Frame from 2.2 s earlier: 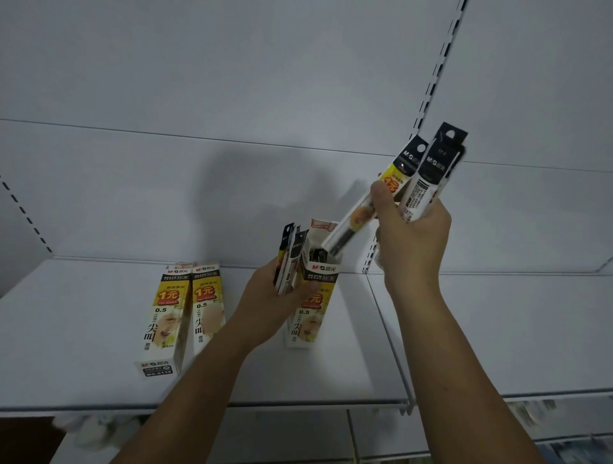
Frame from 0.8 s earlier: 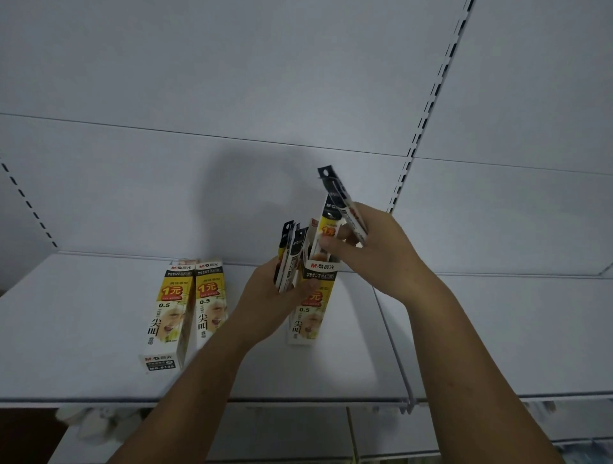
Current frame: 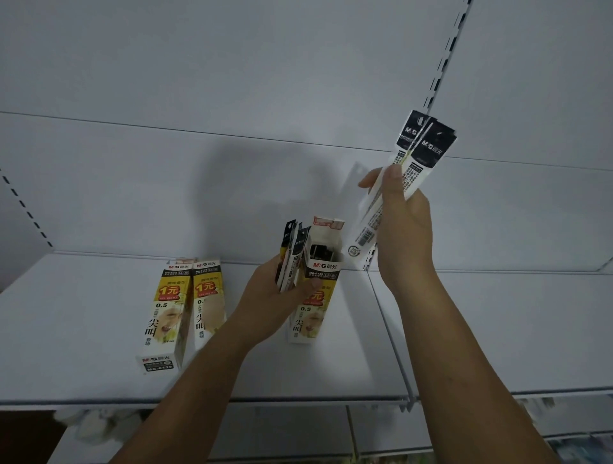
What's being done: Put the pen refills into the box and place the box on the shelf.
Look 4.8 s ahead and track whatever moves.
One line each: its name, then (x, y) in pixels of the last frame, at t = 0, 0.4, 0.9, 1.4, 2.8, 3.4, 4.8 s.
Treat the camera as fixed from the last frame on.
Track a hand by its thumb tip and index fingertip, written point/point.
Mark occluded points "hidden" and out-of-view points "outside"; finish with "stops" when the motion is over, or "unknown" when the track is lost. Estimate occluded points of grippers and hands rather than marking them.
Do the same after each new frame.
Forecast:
bunch of packaged pen refills: (399, 187) (367, 199) (339, 220) (321, 251) hidden hidden hidden
single packaged pen refill: hidden hidden hidden hidden (382, 184) (328, 226) hidden
right hand: (394, 166)/(364, 189) (352, 187)/(340, 188) (318, 213)/(327, 246) (319, 228)/(318, 235) (400, 180)/(388, 190) (329, 229)/(329, 209) (376, 195)/(366, 209)

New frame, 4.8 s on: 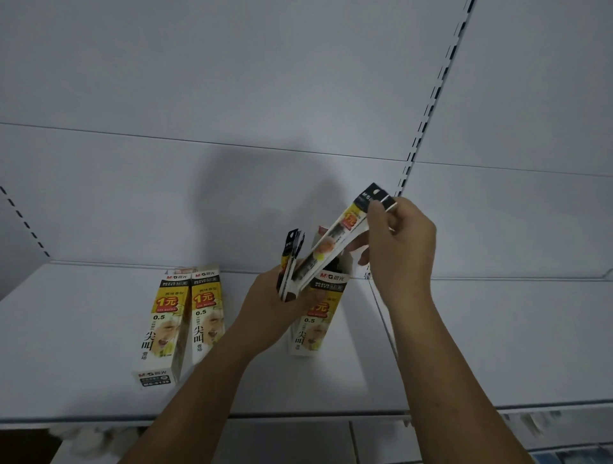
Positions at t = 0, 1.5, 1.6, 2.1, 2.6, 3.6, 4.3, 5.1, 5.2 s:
pair of packaged pen refills: (338, 239) (327, 245) (328, 246) (325, 261) (321, 265) hidden hidden hidden hidden
pair of packaged pen refills: hidden hidden hidden hidden hidden hidden hidden (315, 246) (328, 237)
left hand: (323, 288)/(321, 269) (311, 289)/(311, 264) (313, 290)/(314, 264) (314, 295)/(314, 268) (313, 292)/(313, 267) (315, 290)/(315, 267) (317, 289)/(318, 282) (318, 292)/(314, 282) (317, 293)/(316, 275)
right hand: (378, 205)/(367, 219) (330, 232)/(336, 234) (327, 228)/(333, 226) (325, 269)/(313, 248) (329, 265)/(332, 286) (312, 288)/(320, 284) (287, 254)/(304, 247) (346, 209)/(340, 225) (367, 197)/(358, 207)

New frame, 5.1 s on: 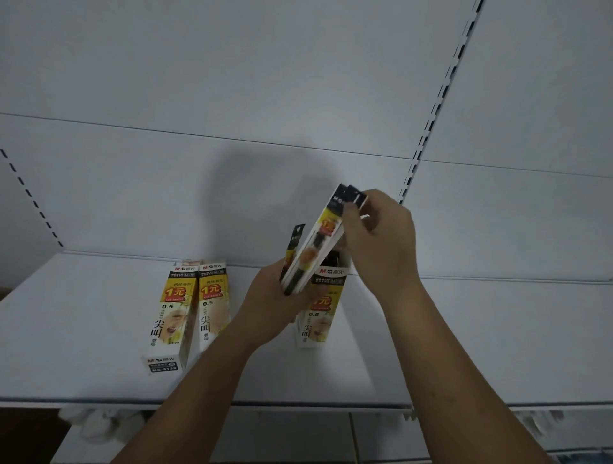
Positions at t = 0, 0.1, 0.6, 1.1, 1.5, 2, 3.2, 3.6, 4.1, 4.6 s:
bunch of packaged pen refills: (292, 251) (291, 253) (294, 257) (291, 256) (293, 257) (292, 258) (289, 262) (291, 263) (295, 262) (357, 208)
pair of packaged pen refills: (321, 239) (334, 230) (368, 206) (335, 238) (337, 246) (331, 258) hidden hidden hidden hidden
left hand: (323, 285)/(319, 275) (322, 286)/(321, 269) (323, 289)/(325, 264) (320, 287)/(322, 263) (322, 287)/(324, 263) (323, 287)/(322, 261) (320, 291)/(321, 264) (323, 288)/(323, 265) (325, 295)/(327, 275) (321, 294)/(319, 269)
right hand: (352, 204)/(345, 219) (373, 192)/(363, 202) (407, 165)/(398, 166) (339, 231)/(334, 224) (332, 243)/(331, 236) (334, 257)/(335, 257) (319, 269)/(324, 238) (309, 293)/(319, 259) (299, 265)/(294, 232) (381, 191)/(373, 178)

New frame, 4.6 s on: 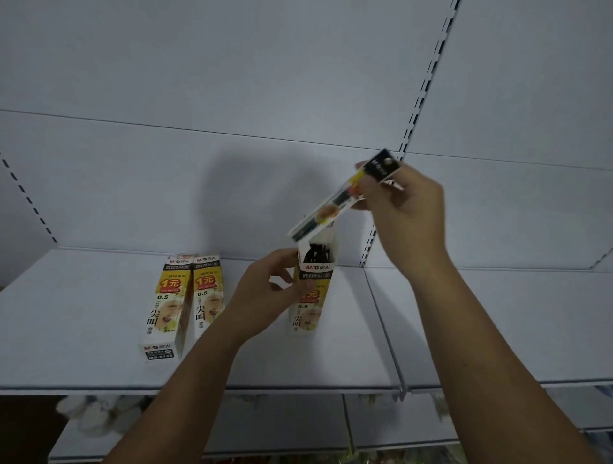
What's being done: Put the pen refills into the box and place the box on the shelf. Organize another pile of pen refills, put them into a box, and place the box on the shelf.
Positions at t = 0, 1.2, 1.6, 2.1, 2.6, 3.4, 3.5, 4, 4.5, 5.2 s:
yellow and white pen refill box: (311, 292) (312, 292) (311, 292) (311, 291) (310, 305) (310, 309) (310, 309) (310, 309) hidden hidden
bunch of packaged pen refills: (343, 197) (312, 252) hidden hidden hidden hidden hidden hidden hidden hidden
left hand: (311, 281)/(309, 257) (312, 278)/(311, 251) (310, 278)/(310, 251) (315, 275)/(310, 249) (307, 265)/(304, 255) (325, 264)/(315, 242) (348, 261)/(337, 239) (523, 318)/(520, 288) outside outside
right hand: (365, 181)/(358, 168) (321, 252)/(319, 265) (297, 273)/(316, 273) (299, 271)/(305, 264) (314, 251)/(310, 243) (343, 269)/(344, 245) (359, 272)/(362, 247) (547, 333)/(563, 308) outside outside

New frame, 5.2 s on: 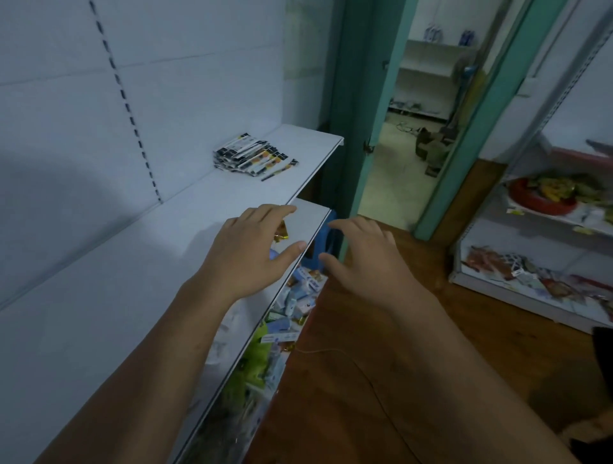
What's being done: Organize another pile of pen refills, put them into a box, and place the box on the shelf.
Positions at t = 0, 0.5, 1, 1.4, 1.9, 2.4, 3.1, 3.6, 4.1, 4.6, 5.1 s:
fanned bunch of packaged pen refills: hidden hidden hidden hidden hidden (273, 161) (264, 145) (250, 131) (245, 141) (265, 138) (248, 137)
left hand: (303, 238)/(292, 207) (330, 175)/(322, 162) (353, 141)/(343, 133) (322, 122)/(310, 118) (289, 141)/(268, 134) (280, 163)/(267, 157) (264, 152)/(263, 150) (256, 129)/(257, 137) (248, 135)/(252, 147) (272, 130)/(273, 144) (253, 137)/(254, 139)
right hand: (320, 251)/(328, 219) (339, 182)/(343, 166) (362, 147)/(360, 135) (330, 130)/(327, 120) (283, 130)/(275, 121) (281, 138)/(271, 133) (279, 126)/(277, 129) (270, 160)/(262, 157) (274, 147)/(269, 150) (265, 131)/(257, 122) (274, 162)/(257, 155)

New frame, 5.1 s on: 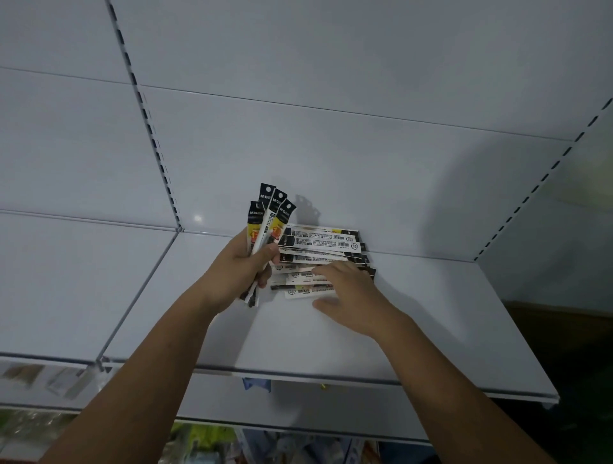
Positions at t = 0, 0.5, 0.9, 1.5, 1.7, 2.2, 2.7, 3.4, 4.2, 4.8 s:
fanned bunch of packaged pen refills: (262, 239) (249, 238) (249, 241) (247, 244) (248, 247) (249, 251) (255, 253) (252, 253) (270, 252) (184, 287)
handful of packaged pen refills: hidden hidden hidden hidden hidden (309, 277) (320, 268) (320, 273) (341, 250) (265, 275)
left hand: (274, 244)/(275, 247) (262, 241)/(262, 245) (261, 242)/(262, 249) (259, 245)/(260, 251) (260, 248)/(261, 256) (262, 251)/(263, 262) (267, 256)/(267, 263) (264, 255)/(266, 262) (284, 248)/(284, 259) (196, 271)/(207, 283)
right hand: (314, 298)/(312, 268) (313, 294)/(312, 273) (312, 296)/(311, 277) (311, 298)/(309, 275) (313, 299)/(310, 280) (321, 287)/(317, 276) (325, 286)/(329, 277) (322, 290)/(323, 277) (327, 260)/(331, 269) (236, 269)/(240, 287)

